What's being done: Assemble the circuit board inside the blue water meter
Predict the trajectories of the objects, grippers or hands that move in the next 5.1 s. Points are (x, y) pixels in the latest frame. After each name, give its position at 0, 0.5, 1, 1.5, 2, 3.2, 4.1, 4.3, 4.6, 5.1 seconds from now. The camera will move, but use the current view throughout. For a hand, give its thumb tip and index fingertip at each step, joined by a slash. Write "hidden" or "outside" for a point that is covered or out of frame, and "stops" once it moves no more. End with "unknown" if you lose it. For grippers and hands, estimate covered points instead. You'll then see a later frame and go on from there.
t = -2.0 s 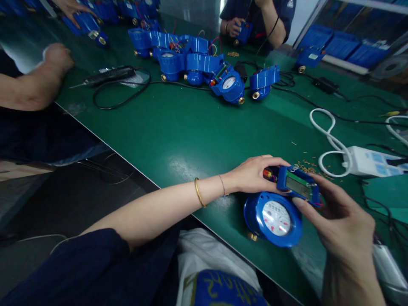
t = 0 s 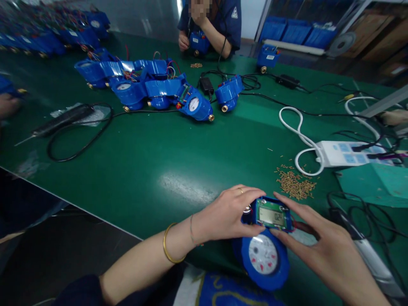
blue water meter with circuit board: (264, 237) (264, 234) (266, 232) (266, 227) (265, 224) (266, 223) (267, 225) (268, 225) (271, 226) (271, 229)
left hand: (268, 233)/(272, 197) (271, 236)/(271, 198) (270, 232)/(271, 198) (268, 231)/(270, 197) (262, 224)/(264, 195) (257, 223)/(258, 192) (252, 228)/(255, 191) (251, 230)/(255, 191) (254, 232)/(257, 193) (260, 226)/(273, 193)
right hand: (276, 227)/(276, 195) (279, 229)/(277, 196) (291, 231)/(283, 198) (310, 222)/(290, 192) (292, 222)/(290, 210) (295, 219)/(286, 220) (298, 227)/(287, 216) (299, 225)/(290, 215) (300, 228)/(292, 214) (300, 227)/(296, 218)

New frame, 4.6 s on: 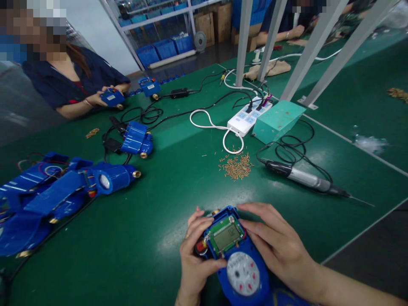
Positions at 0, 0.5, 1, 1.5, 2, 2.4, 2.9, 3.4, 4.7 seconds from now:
left hand: (229, 273)/(212, 223) (232, 255)/(218, 218) (233, 252)/(218, 222) (231, 249)/(218, 220) (233, 251)/(218, 221) (233, 251)/(219, 220) (233, 252)/(218, 222) (233, 252)/(219, 221) (233, 255)/(222, 219)
right hand: (251, 230)/(238, 225) (253, 225)/(244, 224) (253, 229)/(242, 227) (250, 233)/(239, 233) (248, 238)/(234, 218) (251, 234)/(239, 209) (249, 233)/(250, 249) (250, 234)/(242, 237) (248, 225)/(239, 206)

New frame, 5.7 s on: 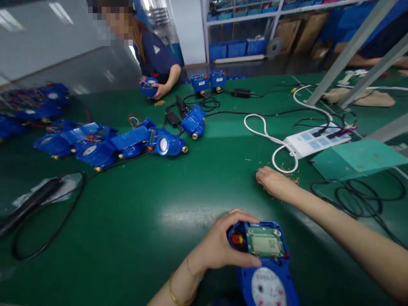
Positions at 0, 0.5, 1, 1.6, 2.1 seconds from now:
blue water meter with circuit board: (265, 263) (262, 268) (260, 270) (259, 271) (262, 273)
left hand: (267, 277)/(260, 227) (269, 281)/(262, 229) (267, 280)/(259, 223) (270, 284)/(250, 224) (271, 283)/(250, 225)
right hand: (260, 182)/(260, 185) (265, 185)/(261, 186) (258, 207)/(257, 196) (242, 227)/(248, 221) (242, 226)/(254, 222)

